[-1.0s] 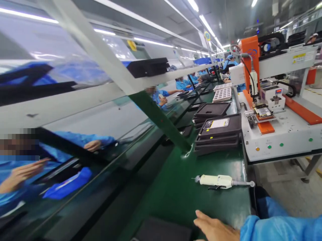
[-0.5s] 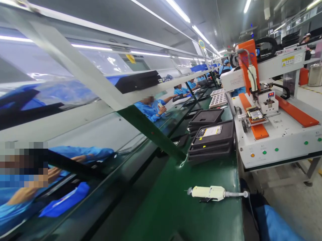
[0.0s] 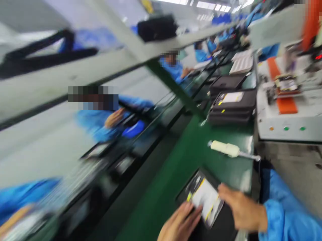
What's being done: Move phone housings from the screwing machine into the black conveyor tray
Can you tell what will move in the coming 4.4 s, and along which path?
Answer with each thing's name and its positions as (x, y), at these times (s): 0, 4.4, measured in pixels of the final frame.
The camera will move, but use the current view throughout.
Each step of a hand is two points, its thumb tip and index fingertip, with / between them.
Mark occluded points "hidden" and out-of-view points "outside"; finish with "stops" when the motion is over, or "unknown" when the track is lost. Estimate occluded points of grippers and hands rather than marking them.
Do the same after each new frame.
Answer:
black foam tray: (207, 208) (209, 178)
phone housing with white and yellow label: (205, 197) (203, 184)
right hand: (223, 222)/(213, 202) (267, 83)/(273, 70)

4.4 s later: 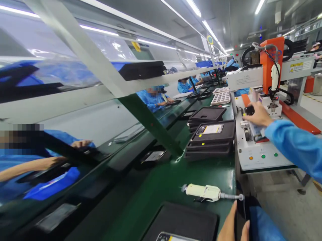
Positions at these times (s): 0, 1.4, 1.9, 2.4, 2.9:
phone housing with white and yellow label: (174, 238) (174, 238) (174, 238) (174, 238) outside
left hand: (242, 221)/(237, 201) outside/(257, 227) outside outside outside

